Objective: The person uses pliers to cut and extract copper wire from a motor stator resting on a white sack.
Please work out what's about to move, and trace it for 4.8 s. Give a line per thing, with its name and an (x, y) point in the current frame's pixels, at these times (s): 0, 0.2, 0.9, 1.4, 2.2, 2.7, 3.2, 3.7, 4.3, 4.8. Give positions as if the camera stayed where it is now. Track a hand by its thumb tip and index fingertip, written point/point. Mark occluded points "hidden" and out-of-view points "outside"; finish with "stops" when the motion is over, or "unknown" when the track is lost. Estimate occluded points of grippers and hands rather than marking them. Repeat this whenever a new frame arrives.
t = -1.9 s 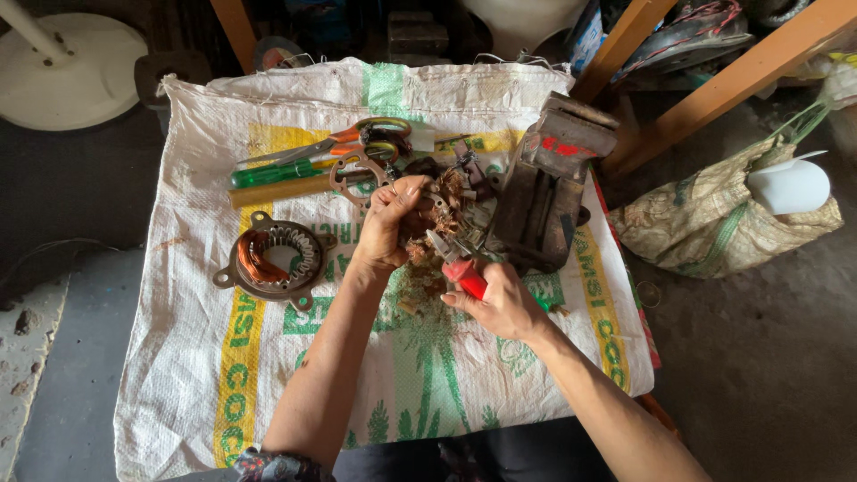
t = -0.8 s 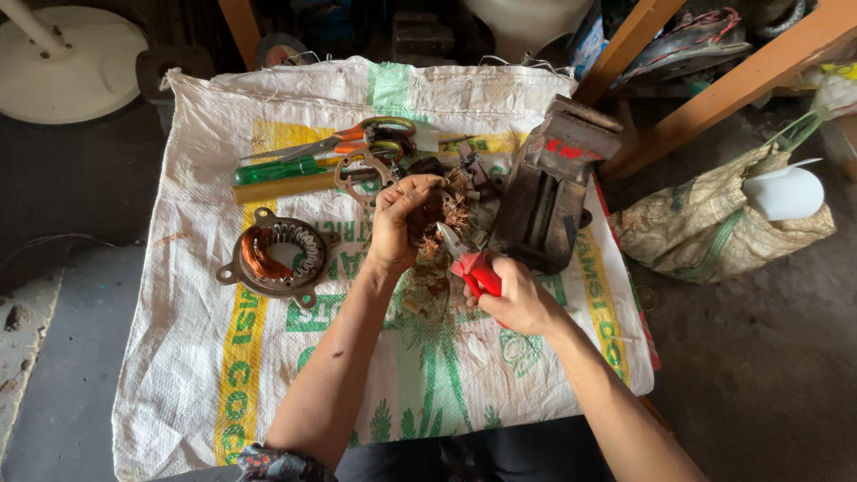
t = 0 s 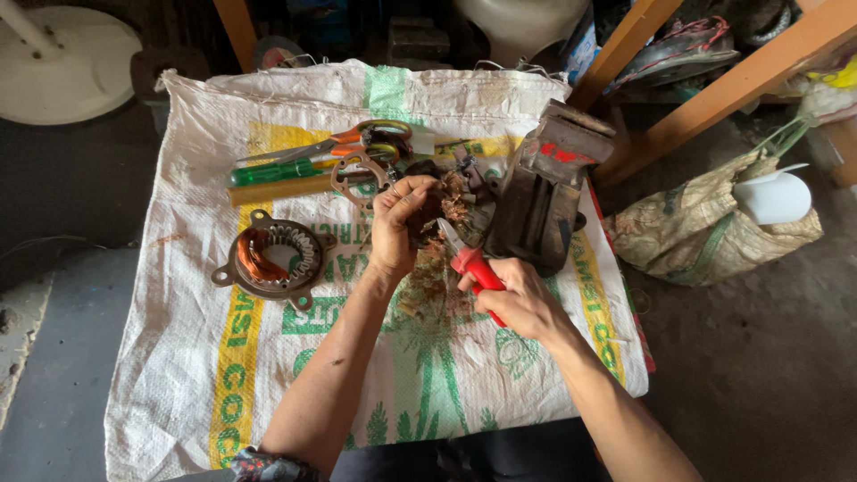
left hand: (422, 191)/(433, 182) (419, 191)/(430, 180) (420, 185)/(432, 178) (409, 194)/(432, 188) (412, 211)/(443, 192) (406, 177)/(434, 183) (410, 179)/(434, 183) (419, 186)/(437, 183) (426, 194)/(441, 188) (422, 197)/(431, 191)
right hand: (481, 304)/(471, 292) (472, 289)/(475, 280) (435, 299)/(455, 286) (438, 304)/(444, 272) (450, 310)/(461, 299) (478, 310)/(460, 284) (486, 311)/(479, 303) (497, 311)/(472, 301) (440, 283)/(467, 293) (444, 295)/(473, 286)

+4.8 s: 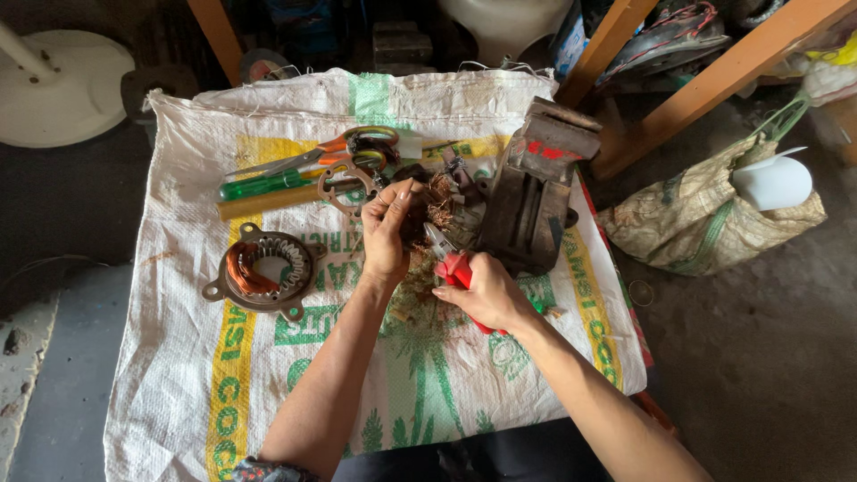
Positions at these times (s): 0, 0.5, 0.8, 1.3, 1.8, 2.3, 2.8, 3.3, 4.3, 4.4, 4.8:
red-handled cutting pliers: (455, 269) (449, 281) (462, 273) (497, 255) (470, 265) (449, 288) (456, 278) (454, 265) (452, 266) (457, 269) (472, 251)
small stator with frayed copper wire: (423, 217) (420, 230) (427, 216) (413, 211) (409, 210) (408, 208) (408, 208) (413, 211) (413, 215) (411, 215) (406, 213)
left hand: (406, 196)/(415, 189) (399, 215)/(433, 203) (405, 190)/(429, 184) (381, 177)/(412, 174) (378, 180)/(406, 174) (377, 178)/(406, 171) (373, 175)/(405, 171) (383, 182)/(409, 180) (389, 188)/(406, 188) (384, 186)/(405, 182) (376, 176)/(400, 172)
right hand: (433, 293)/(462, 283) (427, 322)/(460, 301) (444, 298)/(462, 290) (486, 263)/(470, 247) (485, 310)/(492, 260) (482, 325)/(434, 278) (482, 329)/(465, 297) (486, 311)/(479, 282) (496, 300)/(480, 279) (488, 308)/(484, 293) (502, 293)/(491, 254)

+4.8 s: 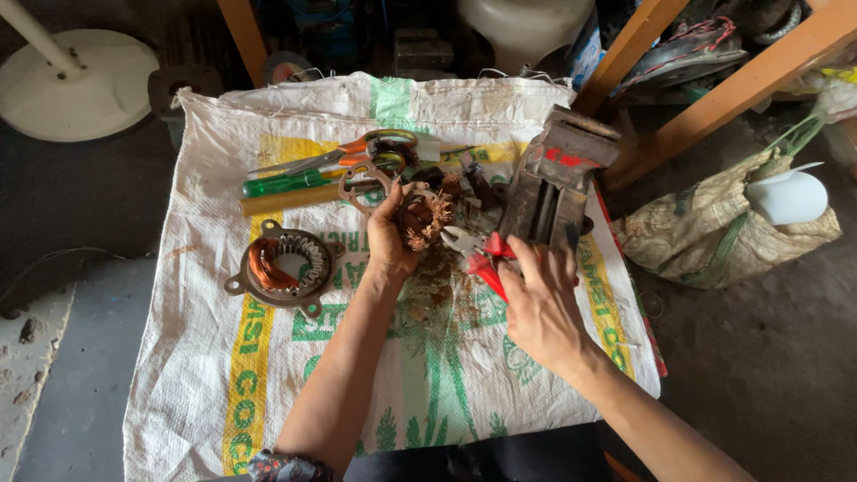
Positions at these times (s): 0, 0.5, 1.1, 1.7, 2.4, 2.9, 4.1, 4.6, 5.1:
red-handled cutting pliers: (487, 257) (484, 248) (490, 252) (499, 250) (486, 275) (487, 275) (483, 285) (480, 279) (476, 272)
small stator with frayed copper wire: (423, 217) (423, 217) (431, 220) (434, 224) (428, 219) (429, 220) (440, 230) (433, 220) (433, 216)
left hand: (395, 180)/(418, 177) (398, 185)/(416, 183) (414, 196)/(431, 188) (414, 193)/(438, 190) (406, 193)/(428, 187) (410, 201)/(431, 191) (422, 197)/(451, 195) (408, 203)/(428, 191) (414, 196)/(432, 187)
right hand: (516, 300)/(506, 261) (509, 284)/(501, 244) (524, 286)/(517, 277) (544, 285)/(530, 275) (510, 317)/(514, 304) (513, 311)/(513, 302) (509, 321)/(501, 322) (490, 312)/(478, 287) (493, 307)/(479, 292)

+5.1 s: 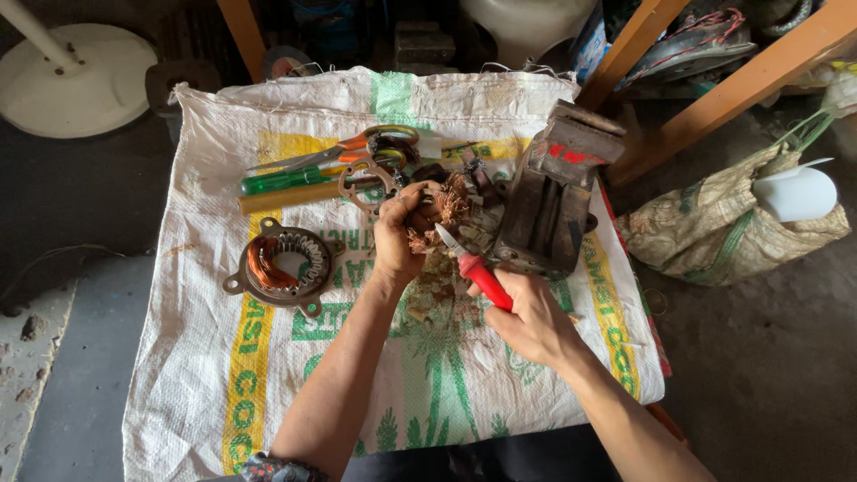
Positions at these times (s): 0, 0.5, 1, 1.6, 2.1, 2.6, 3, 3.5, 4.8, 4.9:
red-handled cutting pliers: (477, 273) (460, 265) (466, 267) (470, 267) (467, 273) (469, 267) (467, 266) (469, 261) (468, 271) (469, 273)
left hand: (413, 195)/(432, 185) (402, 193)/(418, 182) (386, 184)/(417, 169) (425, 186)/(437, 179) (427, 201)/(459, 183) (433, 185)/(450, 172) (425, 191)/(442, 176) (431, 186)/(444, 176) (441, 193)/(459, 185) (440, 198)/(460, 187)
right hand: (494, 309)/(481, 293) (451, 281)/(467, 260) (437, 296)/(457, 284) (442, 297)/(463, 288) (453, 314)/(460, 293) (468, 299)/(458, 268) (477, 297)/(471, 297) (471, 288)/(467, 284) (437, 303)/(467, 300) (445, 309)/(458, 289)

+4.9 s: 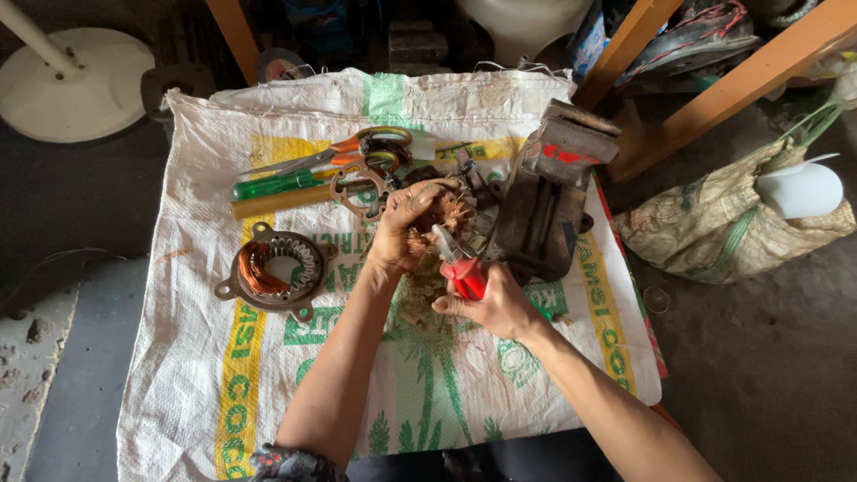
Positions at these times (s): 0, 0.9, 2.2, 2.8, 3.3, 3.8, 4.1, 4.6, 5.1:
red-handled cutting pliers: (462, 272) (460, 263) (461, 279) (461, 280) (466, 282) (478, 284) (480, 303) (463, 282) (452, 282)
left hand: (431, 196)/(452, 185) (417, 187)/(436, 177) (416, 198)/(453, 191) (416, 208)/(454, 196) (410, 190)/(438, 185) (408, 190)/(442, 187) (398, 182)/(433, 179) (393, 182)/(431, 179) (393, 183)/(426, 178)
right hand: (438, 308)/(452, 288) (468, 290)/(468, 258) (434, 315)/(455, 291) (453, 318)/(448, 300) (472, 321)/(447, 286) (488, 321)/(492, 290) (499, 345)/(467, 318) (482, 324)/(484, 294) (463, 325)/(456, 281)

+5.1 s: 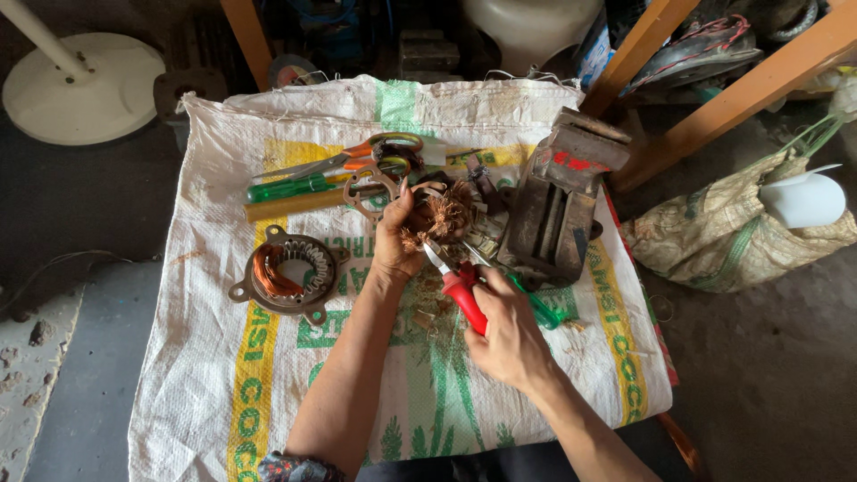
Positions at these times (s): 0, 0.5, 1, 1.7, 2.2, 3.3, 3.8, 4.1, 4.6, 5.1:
red-handled cutting pliers: (461, 288) (475, 291) (475, 284) (487, 277) (486, 281) (489, 285) (478, 275) (467, 268) stops
left hand: (403, 190)/(435, 186) (394, 183)/(432, 184) (393, 184)/(435, 187) (438, 210)/(456, 199) (452, 220)/(459, 205) (404, 199)/(428, 182) (423, 204)/(439, 188) (425, 202)/(440, 190) (414, 199)/(437, 185) (421, 203)/(447, 187)
right hand: (470, 331)/(465, 288) (491, 337)/(485, 311) (492, 330)/(475, 305) (499, 318)/(481, 299) (492, 307)/(488, 300) (501, 319)/(501, 301) (491, 310)/(492, 292) (468, 298)/(479, 286) (436, 300)/(453, 271) (444, 296)/(456, 275)

